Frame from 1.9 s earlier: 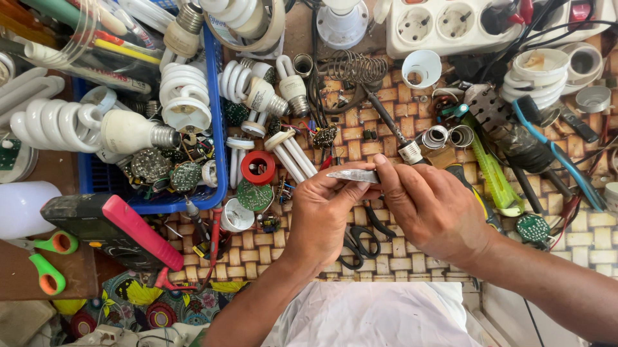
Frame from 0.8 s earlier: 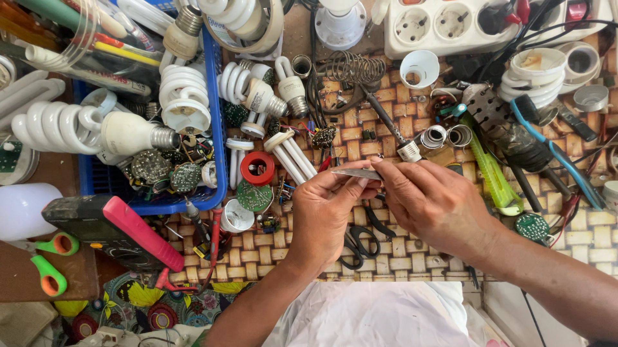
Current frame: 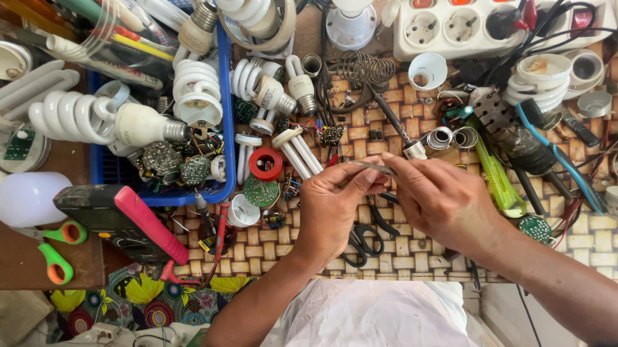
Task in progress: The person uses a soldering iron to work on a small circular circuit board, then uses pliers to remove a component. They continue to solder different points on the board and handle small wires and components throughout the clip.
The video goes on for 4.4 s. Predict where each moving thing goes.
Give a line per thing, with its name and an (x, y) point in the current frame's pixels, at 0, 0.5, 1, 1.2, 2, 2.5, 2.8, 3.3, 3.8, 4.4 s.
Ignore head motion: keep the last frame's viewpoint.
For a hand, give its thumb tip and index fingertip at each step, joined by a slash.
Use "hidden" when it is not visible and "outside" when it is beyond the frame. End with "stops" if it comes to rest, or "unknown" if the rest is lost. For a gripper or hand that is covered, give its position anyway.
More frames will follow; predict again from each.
left hand: (373, 172)/(379, 164) (373, 178)/(374, 164) (372, 180)/(374, 165) (370, 177)/(373, 164) (370, 177)/(369, 166) (363, 177)/(364, 165) (363, 177)/(364, 166) (364, 174)/(371, 163) stops
right hand: (400, 179)/(387, 156) (413, 169)/(391, 165) (394, 181)/(386, 167) (395, 182)/(387, 166) (404, 179)/(390, 164) (401, 181)/(386, 169) (394, 180)/(381, 169) (394, 181)/(382, 170) (395, 182)/(381, 169) (397, 183)/(376, 166)

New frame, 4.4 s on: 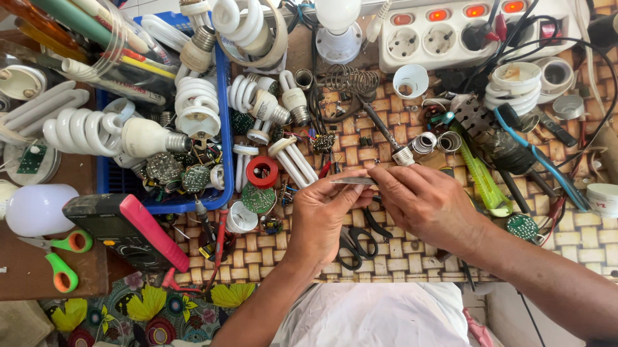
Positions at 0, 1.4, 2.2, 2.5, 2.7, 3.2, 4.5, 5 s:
left hand: (365, 183)/(363, 170) (358, 183)/(364, 176) (365, 183)/(363, 171) (365, 183)/(364, 172) (365, 187)/(366, 177) (361, 186)/(362, 176) (360, 190)/(353, 174) (360, 189)/(349, 171)
right hand: (384, 185)/(363, 169) (383, 183)/(364, 168) (384, 187)/(368, 173) (393, 182)/(375, 167) (386, 185)/(367, 170) (381, 189)/(365, 175) (394, 175)/(378, 159) (380, 192)/(366, 177)

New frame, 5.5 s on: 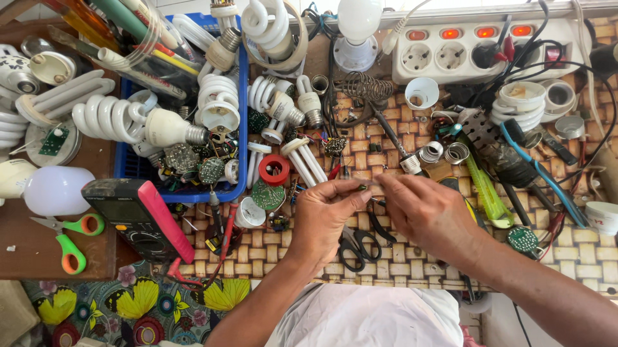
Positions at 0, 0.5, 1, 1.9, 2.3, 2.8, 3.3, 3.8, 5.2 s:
small knife with worn handle: (370, 181) (371, 189) (367, 181) (391, 173) (387, 173) (381, 187) (393, 195) stops
small green capacitor: (365, 188) (344, 196) (369, 185) hidden hidden hidden hidden (394, 166) (379, 163)
round circuit board with purple capacitor and red wire: (334, 146) (334, 146) (334, 146) (330, 146) (329, 146) (325, 152) (344, 162) (355, 169) (357, 160)
left hand: (375, 192)/(365, 179) (347, 199)/(343, 189) (369, 189)/(364, 186) (327, 158)/(341, 134) (326, 154)/(332, 133) (325, 170)/(321, 136) (336, 172)/(355, 144) (345, 178)/(360, 151) (346, 163)/(353, 146)
right hand: (391, 193)/(376, 177) (373, 198)/(366, 175) (384, 189)/(377, 182) (400, 178)/(391, 167) (392, 204)/(383, 191) (392, 186)/(382, 177) (410, 168)/(403, 164) (398, 171)/(395, 157) (384, 166)/(380, 157)

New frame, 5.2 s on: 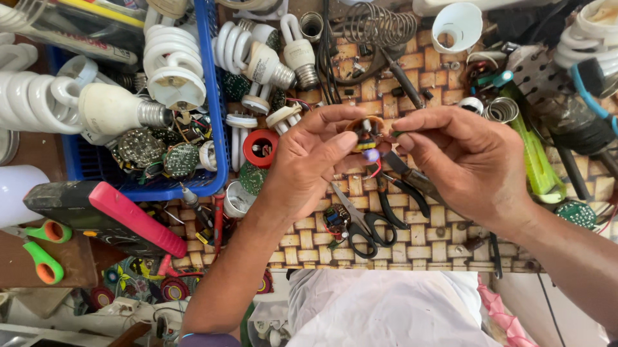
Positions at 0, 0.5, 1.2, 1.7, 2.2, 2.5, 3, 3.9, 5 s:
round circuit board with purple capacitor and red wire: (366, 134) (368, 132) (371, 135) (372, 141) (371, 141) (372, 142) (372, 143) (370, 142) (371, 148)
left hand: (351, 139)/(360, 115) (347, 136)/(361, 109) (351, 144)/(353, 121) (358, 156)/(351, 133) (356, 156)/(347, 134) (359, 160)/(346, 136) (361, 162)/(347, 137) (361, 160)/(362, 129) (363, 166)/(364, 133)
right hand: (403, 140)/(397, 127) (408, 136)/(410, 123) (403, 138)/(409, 128) (405, 139)/(410, 127) (406, 138)/(411, 128) (403, 138)/(407, 129) (401, 135)/(407, 134) (404, 137)/(395, 140) (396, 148)/(394, 140)

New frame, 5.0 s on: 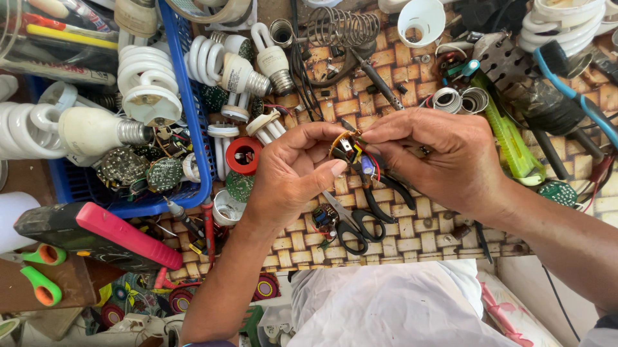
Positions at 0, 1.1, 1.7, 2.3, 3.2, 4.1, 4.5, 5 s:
round circuit board with purple capacitor and red wire: (347, 147) (352, 148) (352, 149) (354, 152) (359, 155) (362, 159) (354, 157) (350, 159)
left hand: (342, 166)/(340, 133) (342, 162)/(341, 137) (341, 160)/(335, 145) (345, 166)/(337, 153) (349, 176)/(339, 166) (356, 181)/(344, 170) (361, 182)/(343, 161) (366, 177)/(345, 159)
right hand: (370, 146)/(367, 139) (370, 146)/(367, 141) (369, 150)/(371, 141) (374, 154)/(369, 144) (374, 156)/(367, 140) (379, 155)/(372, 144) (375, 154)/(374, 146) (373, 148)/(356, 140)

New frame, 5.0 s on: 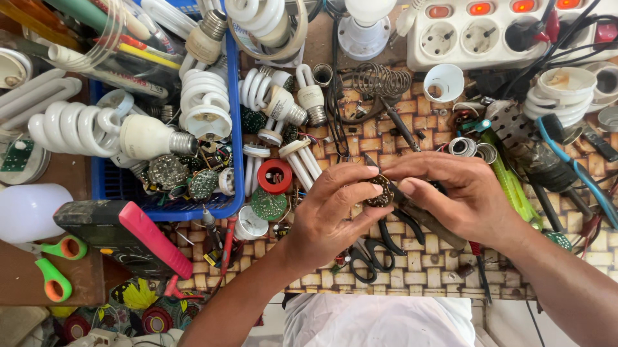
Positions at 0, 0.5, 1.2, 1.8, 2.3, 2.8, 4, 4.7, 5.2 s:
round circuit board with purple capacitor and red wire: (379, 192) (383, 186) (382, 186) (318, 186) (281, 191) (274, 193) (282, 183) (325, 203) (307, 186)
short thin piece of solder wire: hidden hidden hidden hidden hidden hidden (330, 242) (338, 209) (348, 193)
left hand: (390, 209)/(377, 191) (390, 209)/(376, 175) (376, 198)/(379, 178) (326, 193)/(309, 175) (287, 197)/(266, 188) (280, 199)/(259, 188) (280, 191)/(278, 176) (330, 207)/(312, 191) (310, 190)/(291, 178)
right hand: (401, 184)/(384, 176) (392, 195)/(384, 171) (396, 202)/(390, 184) (379, 195)/(370, 183) (352, 205)/(348, 190) (339, 210)/(339, 203) (348, 271)/(331, 253) (340, 217)/(340, 215) (354, 205)/(354, 205)

